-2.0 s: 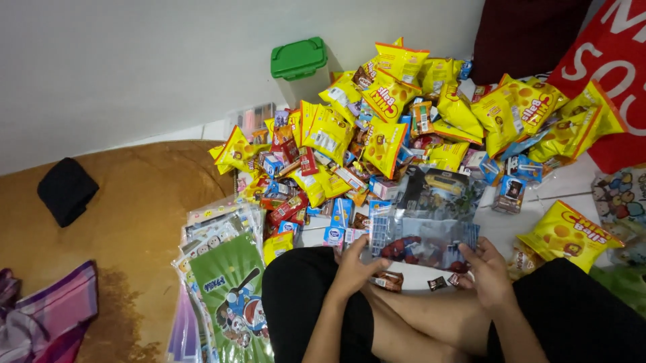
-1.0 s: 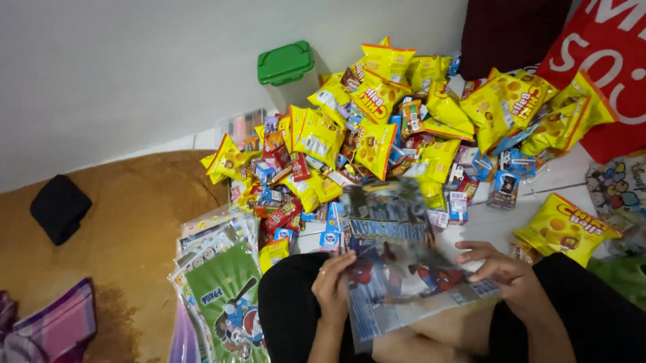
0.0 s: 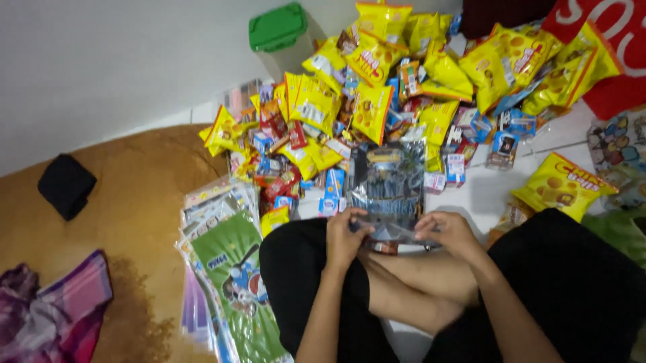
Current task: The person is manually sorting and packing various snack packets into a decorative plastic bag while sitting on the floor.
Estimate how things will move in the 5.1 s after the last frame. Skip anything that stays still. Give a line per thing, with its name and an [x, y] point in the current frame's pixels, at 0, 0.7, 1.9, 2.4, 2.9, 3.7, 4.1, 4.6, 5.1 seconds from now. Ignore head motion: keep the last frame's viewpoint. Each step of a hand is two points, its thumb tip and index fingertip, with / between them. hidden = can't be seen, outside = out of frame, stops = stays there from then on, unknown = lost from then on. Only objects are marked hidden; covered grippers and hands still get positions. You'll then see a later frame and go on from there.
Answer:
Spider-Man plastic gift bag: [389, 192] [386, 191] [399, 190] [382, 185] [378, 188] [386, 181] [389, 181] [396, 178] [387, 177]
pink and blue milk carton: [435, 180] [435, 180] [438, 181] [458, 171] [388, 227] [399, 227] stops
left hand: [375, 231]/[367, 213] [371, 216]/[371, 219] [373, 239]/[386, 228] [363, 233]/[376, 218] [362, 232]/[374, 213] [369, 224]/[379, 205] [372, 224]/[382, 205] [373, 220]/[386, 202] [372, 225]/[381, 207]
right hand: [415, 239]/[415, 226] [413, 242]/[415, 228] [438, 192]/[437, 173] [456, 178]/[474, 172] [396, 237]/[397, 215] [396, 210]/[395, 198] [490, 164]/[493, 158] [496, 163]/[492, 155] [403, 216]/[395, 208]

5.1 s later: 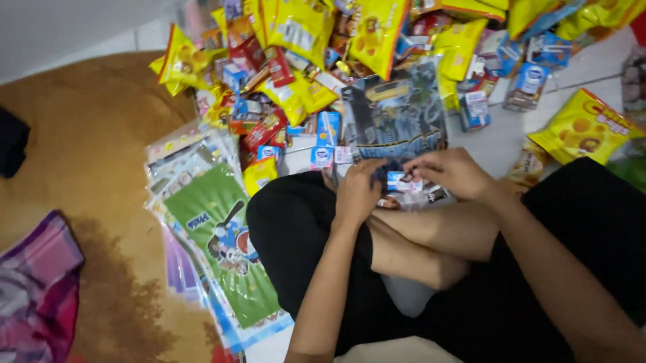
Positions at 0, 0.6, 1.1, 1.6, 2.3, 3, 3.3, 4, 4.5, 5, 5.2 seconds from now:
small dark candy packet: [410, 175] [406, 188] [406, 188] hidden hidden hidden hidden hidden hidden hidden hidden
red snack packet: hidden hidden hidden hidden hidden hidden hidden hidden [486, 95] [395, 165] [399, 162]
left hand: [376, 182]/[387, 161] [378, 179]/[389, 159] [379, 164]/[391, 153] [381, 164]/[392, 155] [375, 172]/[383, 158] [376, 171]/[387, 162] [377, 171]/[389, 159] [382, 167]/[394, 155] [381, 166]/[393, 155] stops
right hand: [415, 173]/[405, 164] [434, 135]/[428, 125] [430, 45]/[416, 29] [413, 19]/[420, 17] [403, 175]/[396, 168] [474, 121]/[471, 114] [485, 102]/[483, 87] [461, 91]/[470, 95] [486, 94]/[491, 88] [405, 168]/[406, 166] [418, 166]/[417, 167]

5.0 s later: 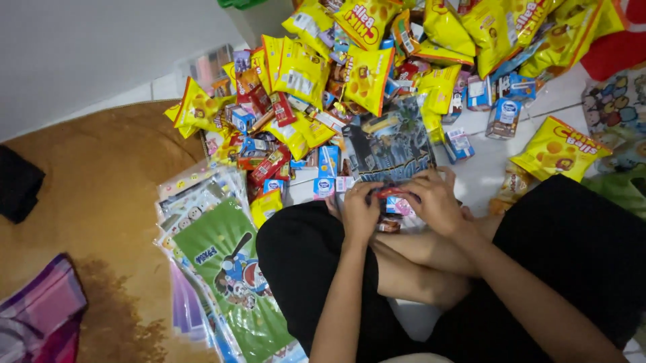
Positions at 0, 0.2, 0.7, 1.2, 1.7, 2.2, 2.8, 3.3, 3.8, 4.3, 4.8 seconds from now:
orange and white snack packet: hidden hidden hidden hidden hidden [520, 96] [392, 200] [403, 211] stops
light blue snack packet: [516, 61] [516, 61] [516, 61] [516, 61] [517, 80] [512, 83] stops
left hand: [375, 194]/[383, 185] [375, 194]/[384, 186] [379, 194]/[388, 185] [381, 190]/[390, 182] [377, 192]/[388, 183] [378, 193]/[386, 187] [371, 199]/[381, 189] [372, 196]/[381, 187] [371, 191]/[378, 183] [335, 141]/[335, 127] [308, 130]/[308, 122]
right hand: [401, 194]/[402, 192] [413, 192]/[412, 193] [441, 135]/[438, 133] [486, 115]/[497, 87] [480, 118]/[493, 103] [526, 101]/[530, 106] [407, 206]/[405, 198] [409, 208]/[406, 205] [423, 203]/[415, 194] [428, 200]/[415, 184] [428, 195]/[416, 179]

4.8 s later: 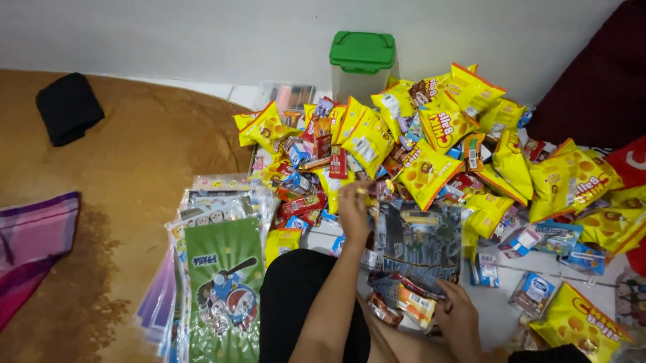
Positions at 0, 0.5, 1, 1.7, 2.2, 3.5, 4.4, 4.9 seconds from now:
Spider-Man plastic gift bag: [417, 252] [415, 247] [419, 249] [418, 252] [420, 251] [480, 270] [462, 321] [474, 309]
long orange wafer packet: [371, 190] [420, 295] [423, 293] [418, 287] [416, 289] hidden hidden hidden
left hand: [362, 193]/[366, 186] [417, 300]/[414, 287] [414, 289]/[412, 286] [402, 277]/[393, 277] [395, 283]/[389, 282] [411, 218]/[430, 209] [421, 265]/[443, 257] [425, 261]/[455, 251]
right hand: [442, 302]/[437, 280] [441, 305]/[440, 284] [441, 307]/[436, 281] [440, 311]/[436, 284] [441, 310]/[439, 287] [570, 272]/[544, 234] [559, 232]/[557, 214] [477, 215]/[492, 222]

